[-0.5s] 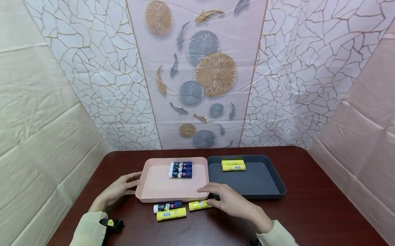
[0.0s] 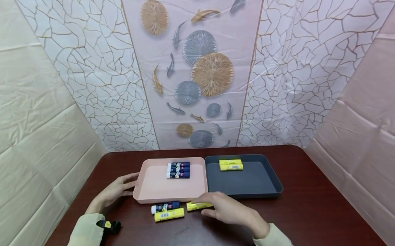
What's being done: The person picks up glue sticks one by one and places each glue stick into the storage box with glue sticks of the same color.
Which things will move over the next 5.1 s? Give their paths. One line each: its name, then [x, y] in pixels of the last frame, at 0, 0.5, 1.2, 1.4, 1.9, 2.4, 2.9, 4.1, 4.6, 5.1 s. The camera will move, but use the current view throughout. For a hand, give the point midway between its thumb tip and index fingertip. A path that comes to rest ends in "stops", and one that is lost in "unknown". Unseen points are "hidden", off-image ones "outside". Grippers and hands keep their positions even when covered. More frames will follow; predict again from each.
yellow glue stick: [199, 206] [197, 207] [199, 213] [199, 215] [200, 214] [200, 212] [206, 202] [223, 185] [226, 182] [232, 174]
right hand: [200, 206] [200, 210] [203, 212] [203, 214] [202, 213] [201, 211] [207, 201] [224, 185] [227, 183] [233, 174]

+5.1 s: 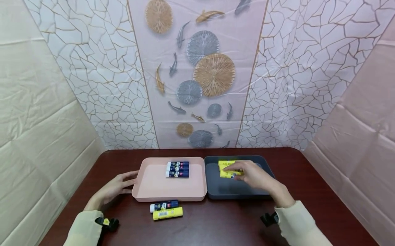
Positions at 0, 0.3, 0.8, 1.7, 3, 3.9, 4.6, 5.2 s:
yellow glue stick: [231, 174] [232, 170] [234, 170] [231, 168] [228, 172] [230, 173] [236, 186] [236, 186]
right hand: [232, 174] [234, 169] [235, 169] [230, 166] [230, 170] [229, 167] [227, 165] [217, 166]

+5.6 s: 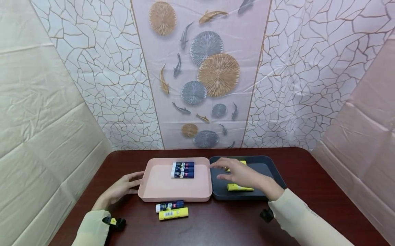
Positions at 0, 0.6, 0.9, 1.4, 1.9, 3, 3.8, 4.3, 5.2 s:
yellow glue stick: [173, 214] [173, 214] [173, 214] [173, 214] [173, 214] [171, 220] [172, 225] [173, 221] [185, 211]
right hand: [216, 173] [201, 186] [195, 192] [184, 204] [176, 207] [174, 218] [174, 225] [176, 220] [187, 210]

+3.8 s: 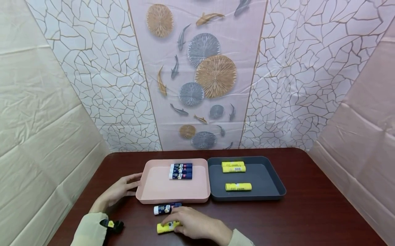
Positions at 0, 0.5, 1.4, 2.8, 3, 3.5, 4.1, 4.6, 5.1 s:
yellow glue stick: [170, 226] [172, 223] [183, 212] [217, 187] [222, 184] [233, 177] [235, 172] stops
right hand: [172, 226] [175, 222] [185, 211] [217, 187] [223, 185] [234, 178] [237, 173] [237, 170] [237, 169]

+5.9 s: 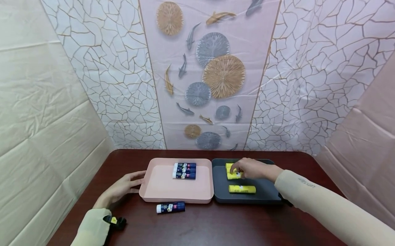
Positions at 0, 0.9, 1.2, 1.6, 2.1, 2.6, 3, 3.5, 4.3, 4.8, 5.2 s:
yellow glue stick: [238, 175] [237, 177] [237, 177] [244, 188] stops
right hand: [239, 175] [239, 178] [239, 177] [238, 170] [232, 166] [220, 173] [214, 182] [204, 189] [191, 198] [184, 203] [181, 207]

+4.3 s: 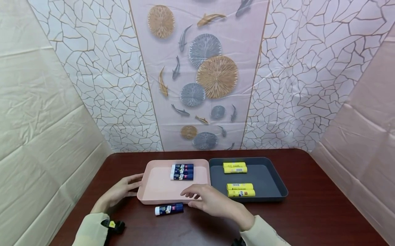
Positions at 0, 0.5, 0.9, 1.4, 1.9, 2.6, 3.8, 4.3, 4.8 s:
dark blue glue stick with white end: [169, 209] [169, 209] [169, 209] [169, 210] [168, 212] [167, 220] [172, 219] [174, 212] [178, 202]
right hand: [189, 198] [182, 203] [178, 207] [173, 211] [173, 214] [174, 219] [174, 218] [177, 210] [181, 201]

